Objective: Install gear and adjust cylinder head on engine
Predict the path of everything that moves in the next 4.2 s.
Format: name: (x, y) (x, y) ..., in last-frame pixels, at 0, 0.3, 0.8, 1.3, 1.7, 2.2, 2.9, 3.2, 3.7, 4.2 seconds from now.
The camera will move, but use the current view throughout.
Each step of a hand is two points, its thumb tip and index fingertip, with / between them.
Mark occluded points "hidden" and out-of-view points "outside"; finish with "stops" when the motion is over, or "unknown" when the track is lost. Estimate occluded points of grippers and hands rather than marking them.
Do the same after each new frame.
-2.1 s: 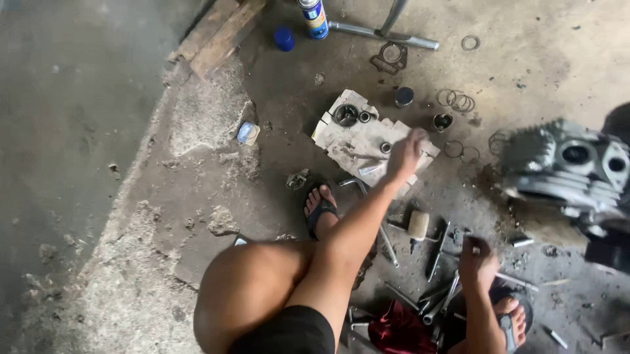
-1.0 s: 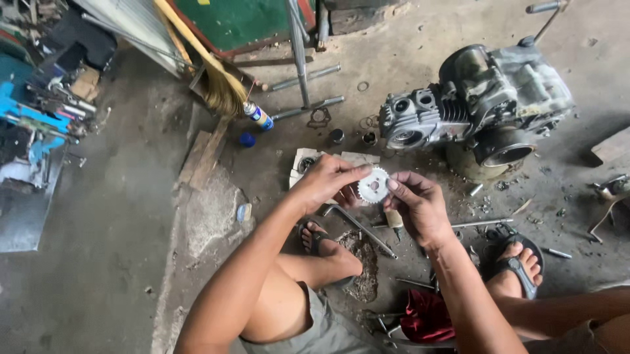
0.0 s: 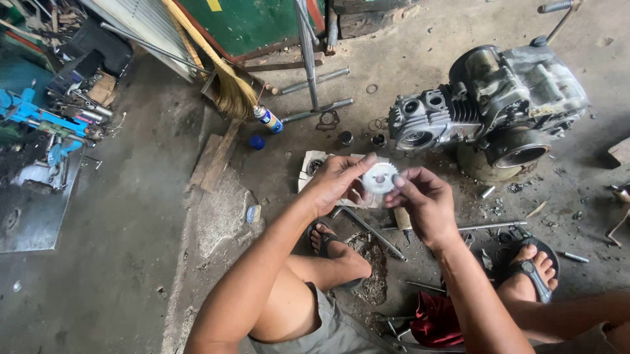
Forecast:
silver toothed cam gear: (380, 178) (391, 175) (396, 158) (411, 156) (403, 154) (410, 156) (420, 140) (425, 135) (427, 139) (428, 141)
left hand: (378, 157)/(377, 174) (402, 173)/(393, 169) (402, 161)/(406, 147) (418, 163)/(417, 151) (409, 158)/(409, 146) (406, 159)/(410, 146) (414, 138)/(415, 135) (419, 134)/(414, 134) (377, 115)/(399, 122) (384, 114)/(409, 122)
right hand: (395, 178)/(396, 179) (375, 192)/(378, 190) (485, 169)/(490, 167) (504, 136)/(532, 149) (498, 168)/(489, 181) (411, 161)/(409, 160) (417, 144)/(425, 136) (417, 139)/(430, 133) stops

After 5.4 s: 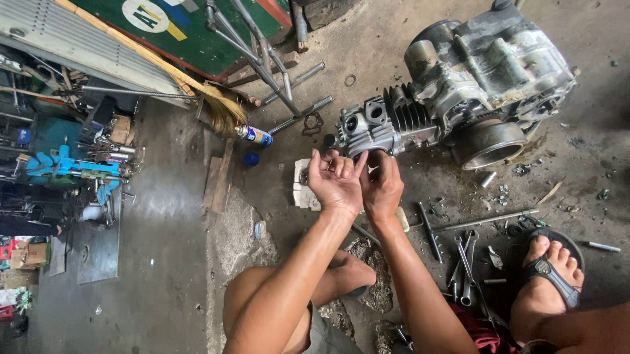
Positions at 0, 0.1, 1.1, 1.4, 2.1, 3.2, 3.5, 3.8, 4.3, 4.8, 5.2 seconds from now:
left hand: (315, 150)/(337, 150) (315, 148)/(337, 149) (359, 170)/(349, 113) (377, 151)/(353, 110) (371, 153)/(360, 107) (368, 152)/(359, 108) (371, 152)/(360, 108) (369, 153)/(358, 109) (369, 150)/(359, 108) (367, 154)/(356, 110) (365, 156)/(355, 112)
right hand: (364, 160)/(371, 155) (363, 157)/(371, 156) (375, 173)/(372, 155) (385, 178)/(380, 158) (484, 127)/(543, 137) (499, 116)/(536, 127) (478, 126)/(512, 122) (518, 112)/(544, 129) (486, 128)/(506, 126) (477, 132)/(503, 126) (498, 120)/(528, 134)

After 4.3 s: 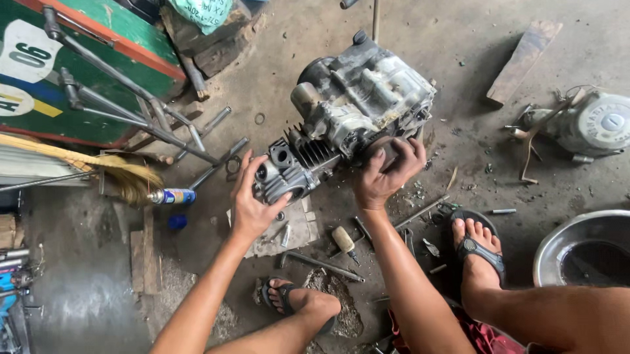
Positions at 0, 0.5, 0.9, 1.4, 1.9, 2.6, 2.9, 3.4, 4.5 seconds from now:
motorcycle engine with cylinder head: (350, 114) (349, 119) (347, 120) (347, 116) (351, 116) (355, 118) (354, 121) (355, 122) (332, 150)
left hand: (287, 194)/(264, 158) (286, 199)/(261, 161) (285, 201)/(261, 163) (285, 195)/(261, 159) (287, 197)/(262, 160) (287, 198)/(262, 162) (287, 198)/(263, 162) (288, 201)/(262, 162) (287, 197)/(273, 189)
right hand: (380, 150)/(395, 144) (374, 155)/(392, 144) (387, 140)/(414, 146) (374, 152)/(408, 142) (367, 158)/(400, 143) (361, 165)/(396, 146) (362, 166)/(405, 144) (361, 172)/(399, 147) (391, 291)/(385, 284)

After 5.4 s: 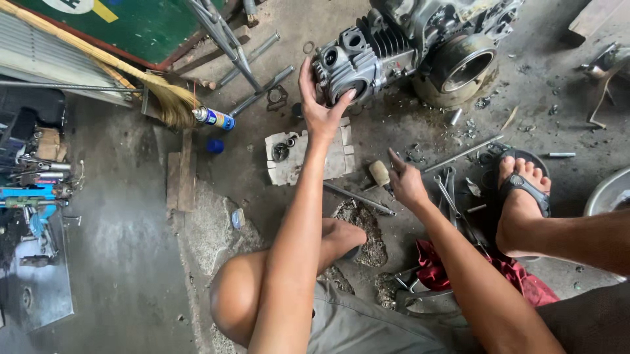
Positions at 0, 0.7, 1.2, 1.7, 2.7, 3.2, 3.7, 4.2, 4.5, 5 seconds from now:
small metal socket wrench: (392, 169) (355, 123) (350, 123) (352, 112) (372, 101) (372, 96) (384, 89) (351, 126) (351, 126) (351, 114)
left hand: (351, 91)/(306, 60) (361, 80)/(310, 66) (357, 81)/(308, 71) (356, 84)/(310, 72) (357, 88)/(312, 75) (354, 87)/(311, 72) (353, 89)/(313, 73) (362, 80)/(313, 73) stops
right hand: (394, 173)/(390, 149) (360, 126)/(356, 111) (358, 116)/(358, 112) (349, 108)/(348, 105) (363, 89)/(358, 101) (367, 92)/(362, 94) (376, 75)/(383, 87) (351, 125)/(352, 118) (355, 120)/(356, 117) (351, 110)/(351, 110)

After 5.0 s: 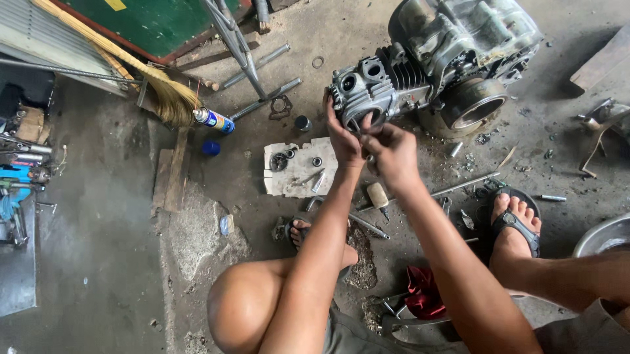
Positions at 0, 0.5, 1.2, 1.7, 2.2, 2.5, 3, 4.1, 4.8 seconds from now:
small metal socket wrench: (363, 143) (386, 135) (393, 136) (402, 131) (404, 135) (408, 133) (411, 132) (401, 131) (413, 122)
left hand: (373, 110)/(330, 95) (367, 116)/(330, 97) (368, 117)/(337, 106) (367, 115)/(340, 106) (367, 116)/(344, 107) (363, 119)/(340, 110) (365, 116)/(343, 107) (362, 115)/(340, 106) (365, 118)/(361, 60)
right hand: (364, 139)/(364, 138) (381, 129)/(381, 126) (385, 144)/(386, 134) (389, 138)/(393, 123) (391, 133)/(388, 123) (395, 131)/(392, 124) (397, 127)/(393, 122) (389, 127)/(385, 121) (377, 145)/(392, 111)

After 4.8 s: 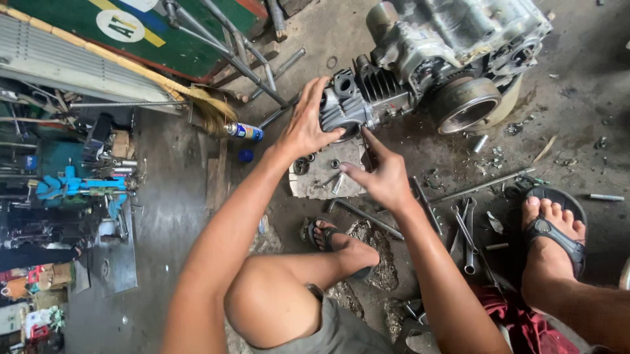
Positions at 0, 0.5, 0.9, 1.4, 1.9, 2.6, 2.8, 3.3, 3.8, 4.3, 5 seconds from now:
motorcycle engine with cylinder head: (435, 61) (435, 61) (435, 61) (435, 61) (435, 61) (435, 61) (435, 61) (428, 51) (433, 71) (445, 83) (456, 96)
small metal socket wrench: (367, 146) (361, 148) (366, 147) (369, 143) (375, 141) (412, 222) (412, 222) (412, 222) (412, 222) (412, 222) hidden
round yellowish engine support pot: (504, 105) (504, 105) (504, 105) (504, 105) (504, 105) (504, 105) (504, 105) (501, 100) (499, 141) (501, 139) (559, 109)
left hand: (342, 135)/(328, 79) (341, 132)/(329, 77) (342, 131)/(328, 77) (344, 132)/(323, 73) (340, 132)/(326, 78) (311, 110)/(308, 96) (312, 95)/(304, 89) (318, 100)/(319, 98) (319, 102)/(318, 105) (323, 118)/(326, 115) (322, 115)/(336, 110)
right hand: (343, 166)/(362, 128) (360, 157)/(357, 136) (365, 146)/(359, 134) (366, 144)/(360, 134) (366, 142)/(360, 132) (395, 227)/(412, 206) (454, 184)/(451, 189) (481, 109)/(472, 133) (510, 108)/(497, 136) (516, 130)/(497, 147) (450, 143)/(539, 122)

